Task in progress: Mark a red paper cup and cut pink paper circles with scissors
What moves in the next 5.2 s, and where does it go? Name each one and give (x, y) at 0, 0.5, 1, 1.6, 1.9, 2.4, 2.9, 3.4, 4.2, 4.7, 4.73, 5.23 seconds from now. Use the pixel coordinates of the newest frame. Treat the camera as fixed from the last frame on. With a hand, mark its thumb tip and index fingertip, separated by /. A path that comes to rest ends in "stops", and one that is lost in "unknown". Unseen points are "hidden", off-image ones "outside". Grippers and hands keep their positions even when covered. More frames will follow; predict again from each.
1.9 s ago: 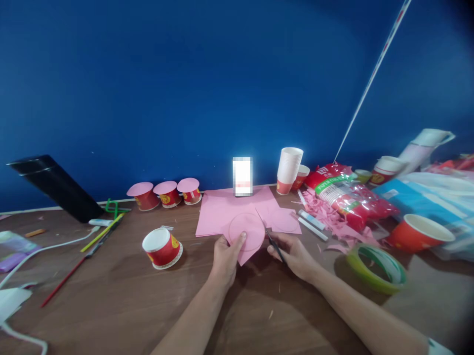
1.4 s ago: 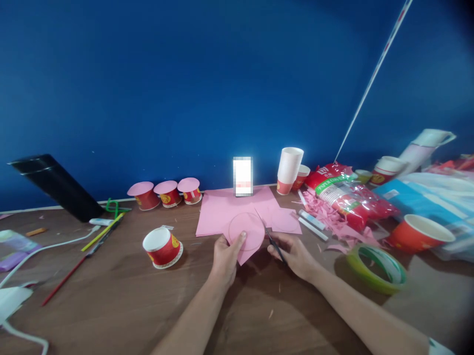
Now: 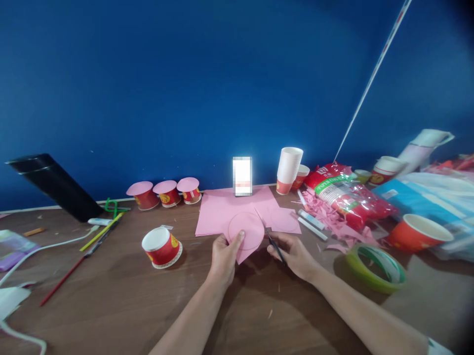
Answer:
left hand: (244, 234)/(243, 229) (244, 234)/(244, 229) (243, 233)/(242, 229) (241, 230)/(244, 228) (244, 231)/(248, 226) (261, 248)/(256, 239) (255, 239)/(254, 241) (256, 240)/(250, 237) (256, 239)/(249, 238) (252, 233)/(246, 232) (251, 232)/(245, 230) (262, 237)/(257, 229)
right hand: (267, 248)/(262, 238) (267, 248)/(262, 238) (267, 248)/(262, 239) (267, 248)/(262, 240) (267, 246)/(262, 239) (270, 240)/(265, 235) (269, 245)/(267, 246) (272, 247)/(268, 246) (272, 250)/(267, 245) (271, 247)/(265, 242) (271, 247)/(265, 242) (269, 244)/(262, 234)

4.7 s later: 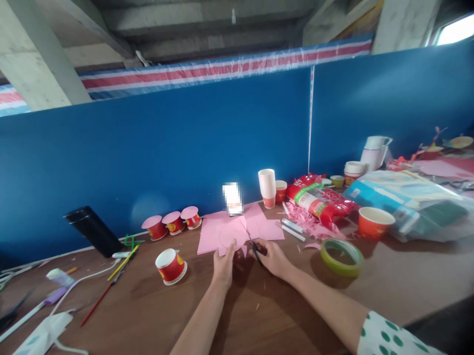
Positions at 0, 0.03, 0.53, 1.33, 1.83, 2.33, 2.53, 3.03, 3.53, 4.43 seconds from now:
left hand: (235, 241)/(234, 242) (235, 240)/(233, 240) (244, 243)/(243, 238) (238, 240)/(241, 243) (238, 240)/(242, 247) (237, 240)/(242, 246) (237, 240)/(243, 248) (239, 241)/(244, 248) (240, 240)/(245, 244) (241, 241)/(245, 244)

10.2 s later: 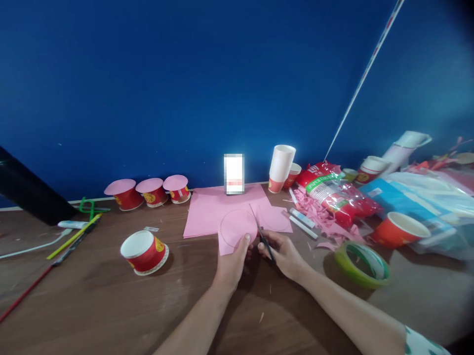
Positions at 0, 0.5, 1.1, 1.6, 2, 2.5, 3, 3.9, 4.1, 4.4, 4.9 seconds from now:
pink paper piece with a drawn circle: (238, 229) (239, 229) (236, 227) (237, 221) stops
black-handled scissors: (262, 238) (263, 237) (276, 229) (275, 228) (274, 227) (269, 229) stops
right hand: (258, 246)/(253, 239) (260, 244)/(255, 240) (268, 233)/(278, 233) unknown

